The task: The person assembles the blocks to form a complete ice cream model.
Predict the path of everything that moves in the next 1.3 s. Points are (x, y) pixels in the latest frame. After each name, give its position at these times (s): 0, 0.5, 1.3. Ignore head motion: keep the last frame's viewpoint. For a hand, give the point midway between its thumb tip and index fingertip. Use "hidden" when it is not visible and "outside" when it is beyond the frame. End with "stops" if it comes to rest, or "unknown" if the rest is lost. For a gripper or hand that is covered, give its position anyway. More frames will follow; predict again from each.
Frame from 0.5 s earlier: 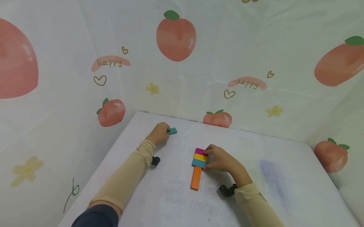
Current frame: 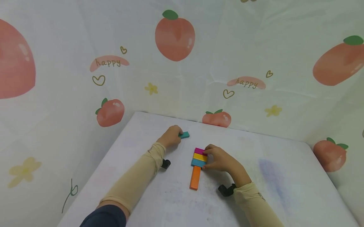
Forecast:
teal block: (184, 135) (192, 138) (200, 144)
left hand: (179, 137) (186, 140) (195, 144)

